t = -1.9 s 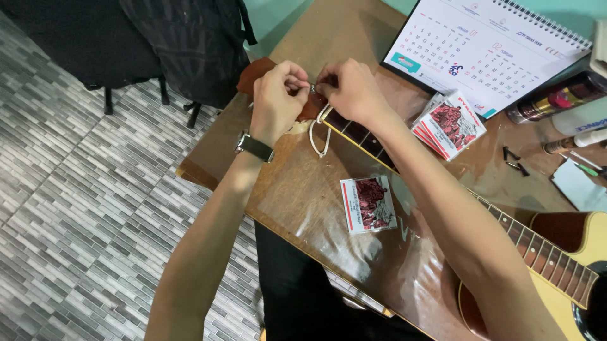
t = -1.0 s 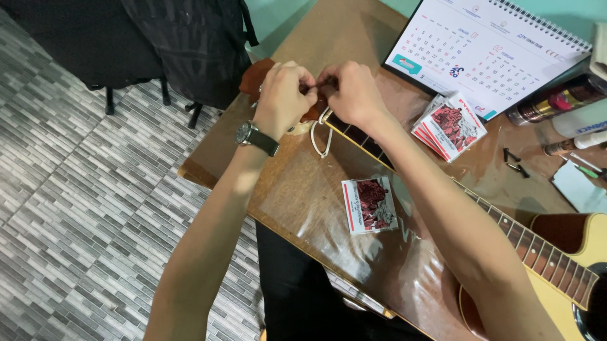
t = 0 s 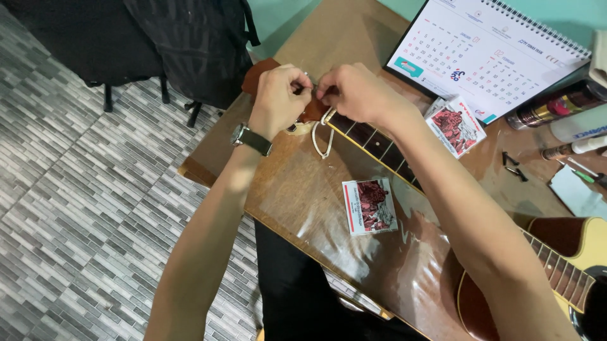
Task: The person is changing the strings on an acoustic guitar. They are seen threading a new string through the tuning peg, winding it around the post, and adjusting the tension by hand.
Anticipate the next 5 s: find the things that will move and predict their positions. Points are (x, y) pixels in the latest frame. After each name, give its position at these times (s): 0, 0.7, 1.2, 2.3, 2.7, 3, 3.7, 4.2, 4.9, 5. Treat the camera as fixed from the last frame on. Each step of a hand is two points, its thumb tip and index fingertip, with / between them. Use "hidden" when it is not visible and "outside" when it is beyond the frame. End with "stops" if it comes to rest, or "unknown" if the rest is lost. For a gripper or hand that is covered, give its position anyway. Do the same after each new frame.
left hand: (307, 89)/(310, 91) (306, 91)/(315, 80) (302, 91)/(298, 94) (309, 90)/(309, 84) (310, 89)/(312, 93) (317, 88)/(320, 92) (315, 102)/(314, 104) (319, 91)/(322, 89) (317, 95)/(314, 92) (316, 95)/(313, 92)
right hand: (329, 98)/(319, 102) (326, 97)/(322, 95) (329, 93)/(323, 92) (326, 97)/(320, 93) (330, 96)/(329, 97) (330, 96)/(331, 97) (328, 82)/(330, 85) (326, 78)/(323, 75) (314, 83)/(316, 84) (319, 86)/(320, 88)

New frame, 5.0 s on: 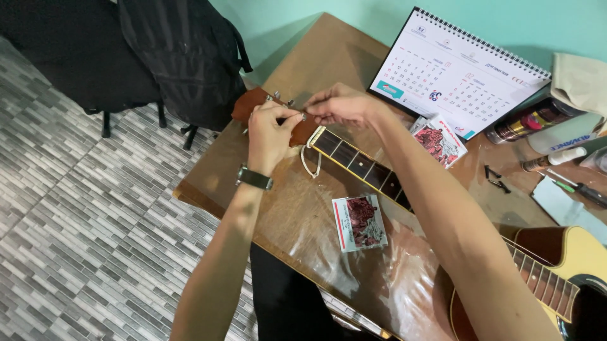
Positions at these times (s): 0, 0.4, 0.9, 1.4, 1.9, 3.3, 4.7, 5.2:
thin metal guitar string: (305, 112) (304, 113) (303, 112) (304, 112) (311, 125) (314, 124) (306, 113) (306, 110)
right hand: (304, 110)/(305, 111) (306, 112)/(305, 110) (302, 108)/(305, 112) (306, 109)/(302, 103) (317, 136)/(326, 128) (331, 133)/(327, 128) (307, 111)/(304, 108) (301, 111)/(298, 103)

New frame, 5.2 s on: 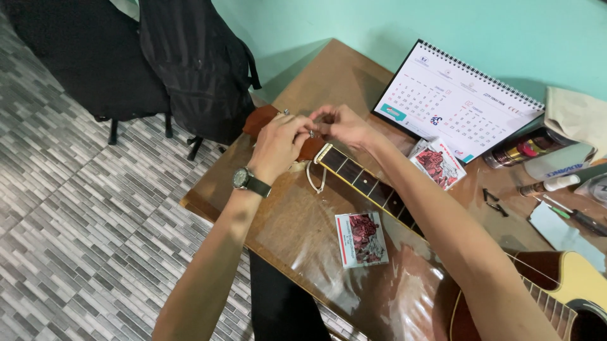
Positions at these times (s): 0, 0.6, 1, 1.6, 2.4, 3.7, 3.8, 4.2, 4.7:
left hand: (306, 135)/(312, 127) (308, 137)/(309, 132) (308, 136)/(310, 132) (306, 131)/(305, 127) (301, 132)/(301, 130) (303, 129)/(305, 121) (303, 128)/(307, 122) (303, 126)/(307, 123) (306, 129)/(303, 115)
right hand: (309, 130)/(307, 122) (311, 129)/(309, 125) (314, 131)/(311, 131) (311, 139)/(312, 134) (310, 139)/(312, 129) (306, 131)/(305, 127) (315, 129)/(312, 123) (312, 138)/(312, 132) (306, 125)/(303, 117)

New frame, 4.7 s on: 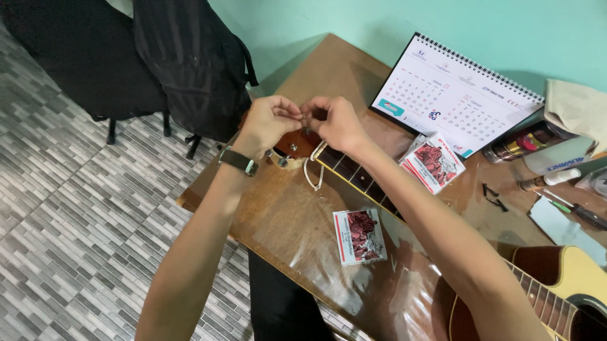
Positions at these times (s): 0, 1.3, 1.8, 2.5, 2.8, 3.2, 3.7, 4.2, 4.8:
thin metal guitar string: (305, 119) (310, 107) (308, 97) (295, 119) (297, 120) (297, 121) (298, 119) (301, 120) (301, 124)
left hand: (302, 125)/(299, 111) (309, 122)/(307, 115) (315, 115)/(311, 112) (289, 102)/(291, 103) (295, 112)/(280, 117) (292, 125)/(295, 120) (295, 117)/(295, 115) (298, 122)/(299, 117) (298, 129)/(296, 128)
right hand: (303, 121)/(299, 112) (310, 95)/(307, 91) (303, 75)/(308, 75) (297, 129)/(293, 126) (301, 125)/(297, 123) stops

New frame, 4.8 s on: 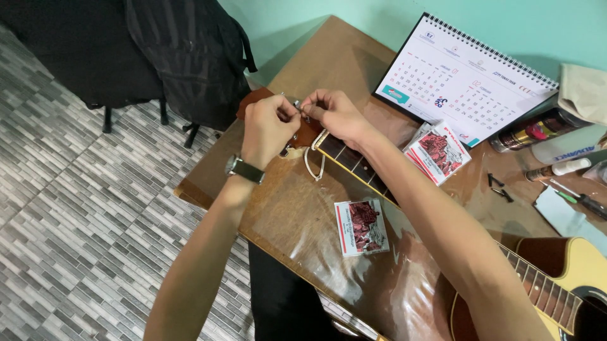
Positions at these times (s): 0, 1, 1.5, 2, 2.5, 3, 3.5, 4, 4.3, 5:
thin metal guitar string: (301, 112) (297, 108) (290, 104) (288, 113) (286, 112) (253, 111) (292, 110) (274, 102) (273, 107) (291, 109)
left hand: (297, 117)/(296, 116) (294, 111)/(297, 100) (273, 101)/(282, 100) (278, 122)/(283, 122) (284, 116)/(270, 109) (213, 111)/(201, 109) (294, 117)/(292, 105) (237, 85)/(233, 78) (215, 100)/(200, 89) (293, 120)/(294, 112)

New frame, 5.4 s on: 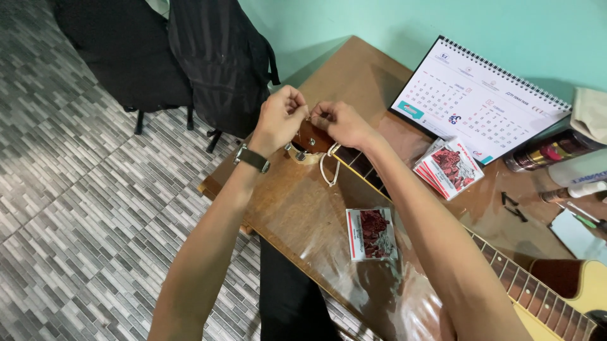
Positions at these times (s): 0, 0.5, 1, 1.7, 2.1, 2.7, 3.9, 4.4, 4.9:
thin metal guitar string: (308, 115) (302, 102) (305, 113) (304, 117) (300, 114) (310, 126) stops
left hand: (305, 109)/(305, 105) (291, 76)/(287, 72) (305, 113)/(300, 105) (299, 117)/(301, 124) (263, 93)/(263, 120) (298, 135)/(299, 127) (298, 142)/(297, 131) (296, 138)/(297, 138) (299, 139)/(301, 137)
right hand: (313, 122)/(312, 123) (311, 121)/(310, 123) (311, 122)/(312, 123) (311, 121)/(311, 122) (310, 121)/(310, 123) (334, 126)/(326, 120) (333, 122)/(335, 124) (347, 149)/(348, 142) (348, 141)/(351, 142)

